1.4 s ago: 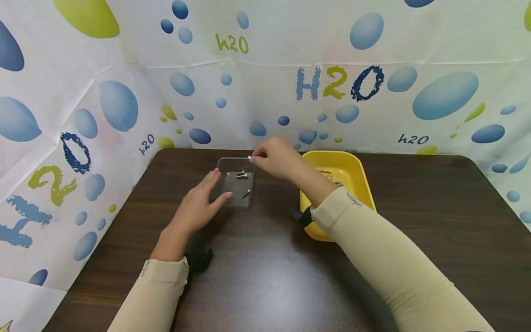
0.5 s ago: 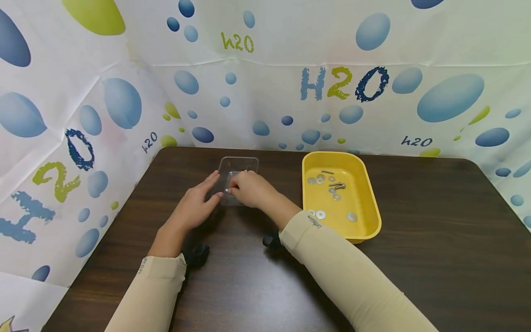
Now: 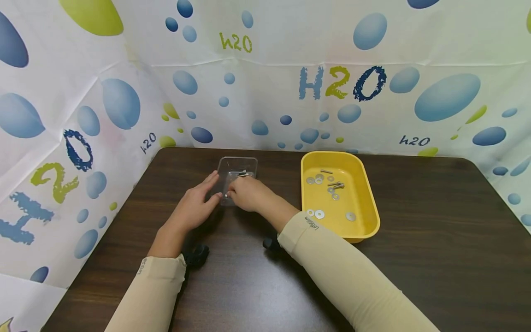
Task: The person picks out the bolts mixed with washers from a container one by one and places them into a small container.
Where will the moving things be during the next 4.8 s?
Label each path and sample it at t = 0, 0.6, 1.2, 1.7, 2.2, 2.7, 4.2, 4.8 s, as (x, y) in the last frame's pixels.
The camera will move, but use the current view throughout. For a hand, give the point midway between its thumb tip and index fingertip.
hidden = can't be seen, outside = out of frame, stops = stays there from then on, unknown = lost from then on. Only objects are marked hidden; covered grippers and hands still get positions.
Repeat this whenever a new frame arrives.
left hand: (213, 184) (213, 184) (213, 184) (212, 181) (226, 180) (267, 191) (303, 208) unknown
right hand: (221, 195) (221, 195) (222, 195) (224, 193) (263, 159) (313, 160) (314, 177) (312, 173)

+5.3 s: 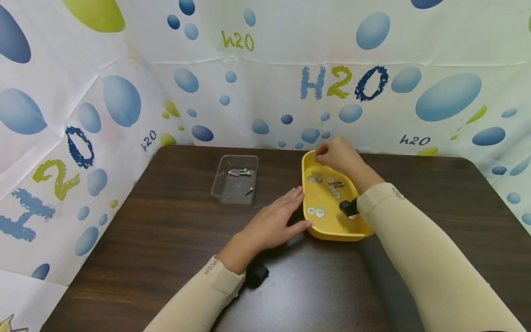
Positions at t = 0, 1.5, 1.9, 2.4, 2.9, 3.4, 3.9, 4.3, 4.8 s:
silver bolt: (315, 154) (275, 148) (252, 159) (239, 179) (239, 188) (239, 191) (231, 179) stops
left hand: (302, 207) (251, 178) (233, 171) (221, 172) (217, 176) unknown
right hand: (309, 158) (268, 150) (247, 162) (233, 183) (233, 192) (234, 194) (235, 194) (235, 194) (233, 188)

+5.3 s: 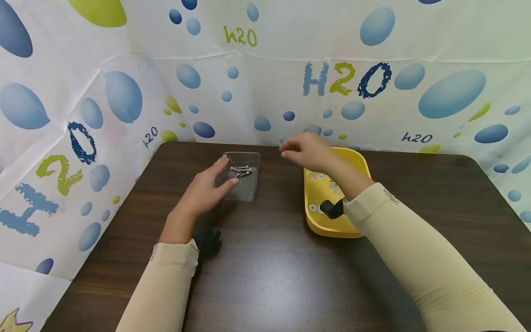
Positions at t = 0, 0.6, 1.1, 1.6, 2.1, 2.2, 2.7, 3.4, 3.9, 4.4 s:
silver bolt: (338, 180) (338, 180) (338, 180) (331, 181) (328, 183) (328, 182) (327, 179) (322, 176) (322, 172) (319, 169)
left hand: (228, 169) (279, 191) (302, 207) (306, 211) (306, 211) unknown
right hand: (275, 155) (326, 172) (333, 183) (324, 185) (322, 187) (322, 186) (321, 184) (313, 179) (313, 173) (311, 169)

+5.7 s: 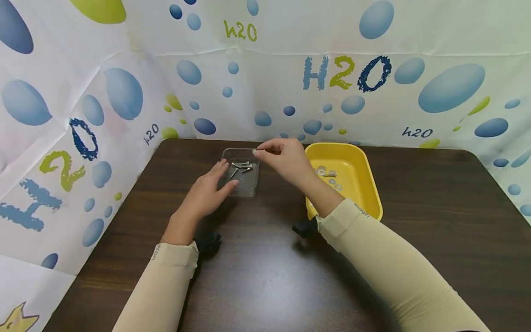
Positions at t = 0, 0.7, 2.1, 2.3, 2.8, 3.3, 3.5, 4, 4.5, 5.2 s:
silver bolt: (256, 152) (240, 170) (238, 182) (237, 182) hidden hidden hidden hidden hidden hidden
right hand: (249, 152) (232, 174) (229, 185) (230, 185) (231, 178) (251, 152) (266, 142) (311, 139) (322, 165) (324, 179)

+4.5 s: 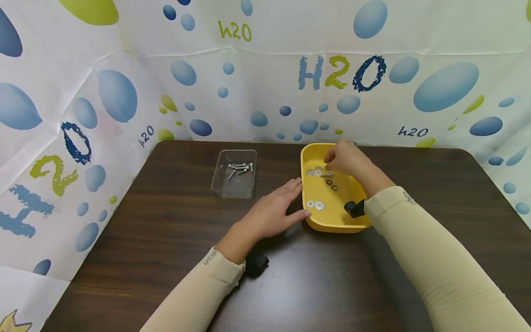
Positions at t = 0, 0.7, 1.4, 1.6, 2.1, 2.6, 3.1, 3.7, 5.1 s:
silver bolt: (326, 175) (326, 177) (322, 176) (320, 174) (320, 177) (321, 179) (323, 182) (321, 180) (287, 145)
right hand: (319, 165) (321, 179) (315, 177) (314, 178) (314, 180) (317, 184) (320, 186) (316, 185) (280, 149)

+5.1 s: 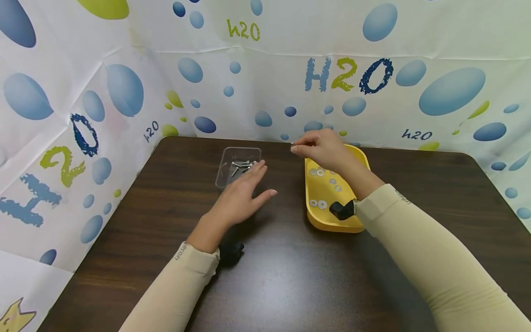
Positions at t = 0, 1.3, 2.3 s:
silver bolt: (293, 145) (237, 174) hidden
left hand: (265, 179) (221, 170) unknown
right hand: (286, 149) (230, 176) unknown

